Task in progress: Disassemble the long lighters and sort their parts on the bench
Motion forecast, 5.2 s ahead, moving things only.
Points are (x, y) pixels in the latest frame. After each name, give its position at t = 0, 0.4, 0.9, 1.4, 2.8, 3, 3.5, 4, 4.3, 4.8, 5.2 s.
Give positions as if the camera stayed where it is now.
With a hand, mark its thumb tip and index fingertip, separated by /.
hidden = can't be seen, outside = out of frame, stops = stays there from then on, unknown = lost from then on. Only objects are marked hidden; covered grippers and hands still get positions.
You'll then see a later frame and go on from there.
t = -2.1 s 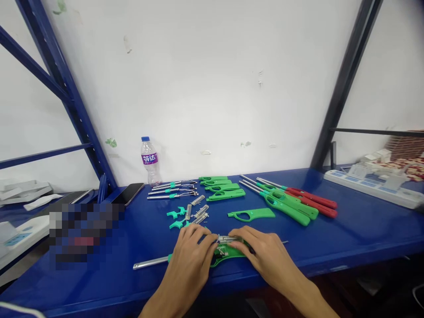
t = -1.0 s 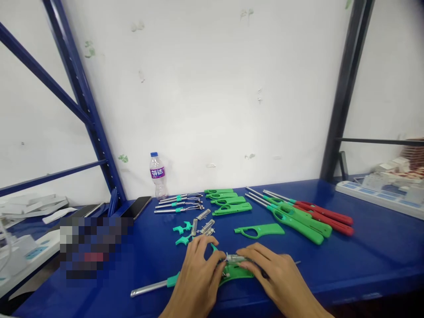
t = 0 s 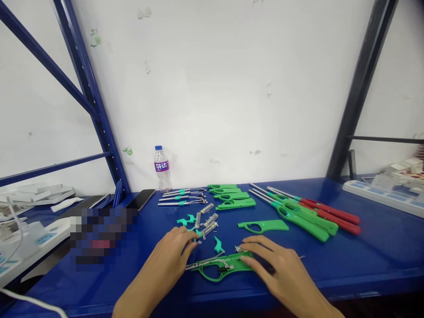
green lighter lower shell half: (227, 266) (227, 263) (226, 264) (227, 264) (228, 265) (228, 266) (229, 264) (230, 268) (234, 277) stops
green lighter upper shell half: (264, 226) (264, 226) (264, 226) (264, 226) (264, 226) (264, 226) (264, 226) (263, 223) (238, 257) (232, 272) (234, 273)
metal nozzle tube with teal collar: (187, 267) (192, 260) (168, 251) (165, 224) (175, 209) (176, 208) (175, 209) stops
small screwdriver: (275, 265) (274, 268) (271, 269) (271, 269) (272, 271) (273, 270) (312, 241) (305, 236) (287, 263) (280, 276) (281, 278)
left hand: (194, 246)/(202, 242) (186, 265)/(202, 258) (189, 253)/(206, 254) (182, 213)/(189, 213) (186, 207)/(186, 205) (183, 204)/(186, 202) (185, 217)/(191, 213) (198, 267)/(204, 260) (198, 270)/(204, 263) (198, 269)/(202, 265) (198, 270)/(202, 268)
right hand: (246, 256)/(238, 250) (243, 267)/(243, 270) (241, 268)/(246, 271) (241, 267)/(246, 269) (242, 268)/(245, 269) (245, 261)/(245, 262) (273, 229)/(267, 223) (275, 228)/(272, 224) (255, 259)/(254, 261) (248, 275)/(248, 275) (248, 285)/(244, 270)

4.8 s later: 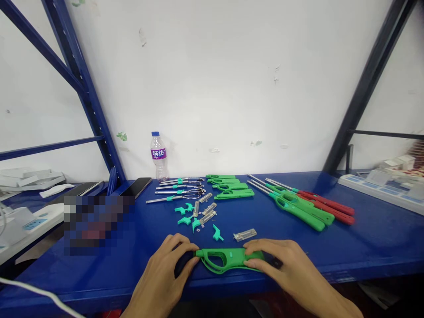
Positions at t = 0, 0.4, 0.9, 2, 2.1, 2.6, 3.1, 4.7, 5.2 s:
green lighter lower shell half: (231, 265) (232, 265) (232, 265) hidden hidden (259, 204) stops
green lighter upper shell half: (231, 258) (232, 259) (232, 259) hidden hidden (260, 201) stops
teal plastic trigger: (217, 233) (217, 233) (217, 233) (202, 223) (197, 223) (197, 222) (196, 221) hidden hidden
small screwdriver: (278, 262) (279, 264) (277, 268) hidden hidden hidden hidden hidden (301, 257)
long green lighter: (298, 213) (298, 213) (298, 213) (298, 213) (298, 213) (298, 213) (298, 213) (302, 230) (213, 258)
left hand: (196, 255)/(200, 252) (196, 256)/(200, 254) (196, 260)/(200, 257) (203, 230)/(217, 225) (200, 227)/(213, 224) (202, 228)/(213, 223) (203, 226)/(212, 219) unknown
right hand: (246, 261)/(245, 261) (246, 271)/(242, 256) (249, 267)/(236, 251) (231, 207)/(227, 208) (219, 200)/(213, 198) (209, 204)/(206, 203) (213, 202)/(199, 202) (327, 242)/(323, 228) (269, 269)/(251, 246)

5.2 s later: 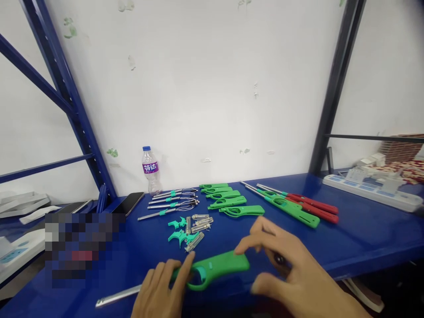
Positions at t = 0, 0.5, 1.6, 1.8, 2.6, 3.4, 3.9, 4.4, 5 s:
small screwdriver: (280, 260) (261, 230) (242, 222) (233, 213) (235, 224) (233, 221) (236, 221) (236, 224) (236, 220)
left hand: (175, 276)/(192, 253) (186, 281)/(194, 263) (193, 282)/(194, 257) (194, 283)/(195, 257) (194, 279)/(196, 255) stops
right hand: (251, 275)/(238, 254) (249, 203)/(265, 241) (238, 206)/(239, 225) (231, 202)/(226, 216) (234, 208)/(228, 216) (234, 200)/(229, 209) (235, 201)/(231, 205) (235, 207)/(232, 212) (236, 199)/(232, 206)

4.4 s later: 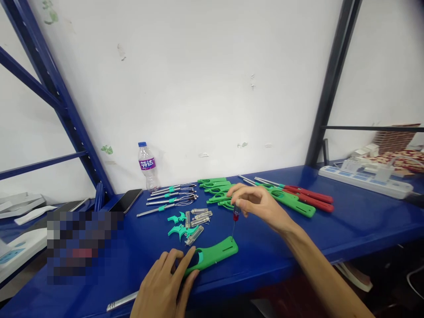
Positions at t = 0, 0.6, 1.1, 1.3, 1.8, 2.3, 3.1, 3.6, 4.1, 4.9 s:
small screwdriver: (235, 217) (236, 213) (235, 212) (235, 214) (234, 214) (233, 214) (236, 217) (236, 216) (236, 210) (238, 228)
right hand: (234, 201)/(231, 206) (235, 192)/(231, 200) (235, 192)/(229, 198) (233, 196)/(230, 201) (233, 198)/(227, 201) (234, 199)/(226, 202) (236, 204)/(227, 207) (235, 208)/(224, 208) (233, 214)/(227, 212) (233, 245)/(231, 243)

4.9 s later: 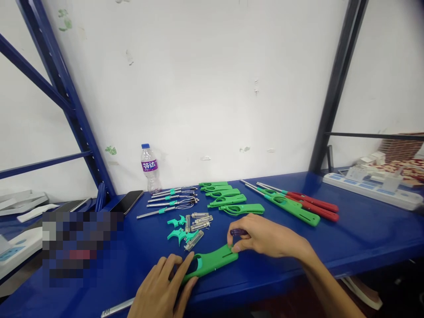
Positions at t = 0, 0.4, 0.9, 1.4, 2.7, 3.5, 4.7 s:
small screwdriver: (238, 233) (236, 231) (236, 228) (234, 223) (230, 240) stops
right hand: (233, 251)/(231, 248) (230, 253)/(231, 248) (228, 251)/(233, 247) (225, 241)/(230, 242) (228, 243)/(234, 247) (228, 244)/(231, 245) (230, 238)/(236, 247)

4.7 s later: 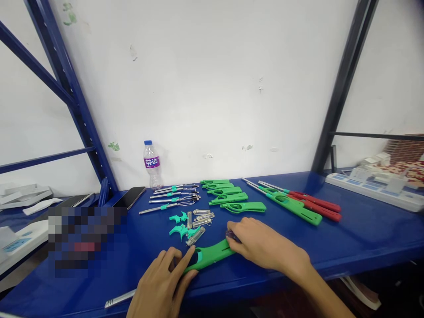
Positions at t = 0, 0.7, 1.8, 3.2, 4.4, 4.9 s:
small screwdriver: (233, 235) (229, 232) (244, 221) (229, 245) (215, 262) (218, 258)
long green lighter: (203, 257) (204, 256) (205, 249) (223, 261) (211, 266) (210, 264)
left hand: (193, 270)/(197, 248) (193, 270)/(195, 247) (186, 271)/(189, 256) (189, 269)/(197, 256) (194, 269)/(194, 270) (194, 268)/(192, 270)
right hand: (231, 235)/(237, 244) (220, 232)/(223, 235) (230, 239)/(233, 237) (223, 287)/(222, 256) (210, 279)/(221, 263) (208, 266)/(221, 257)

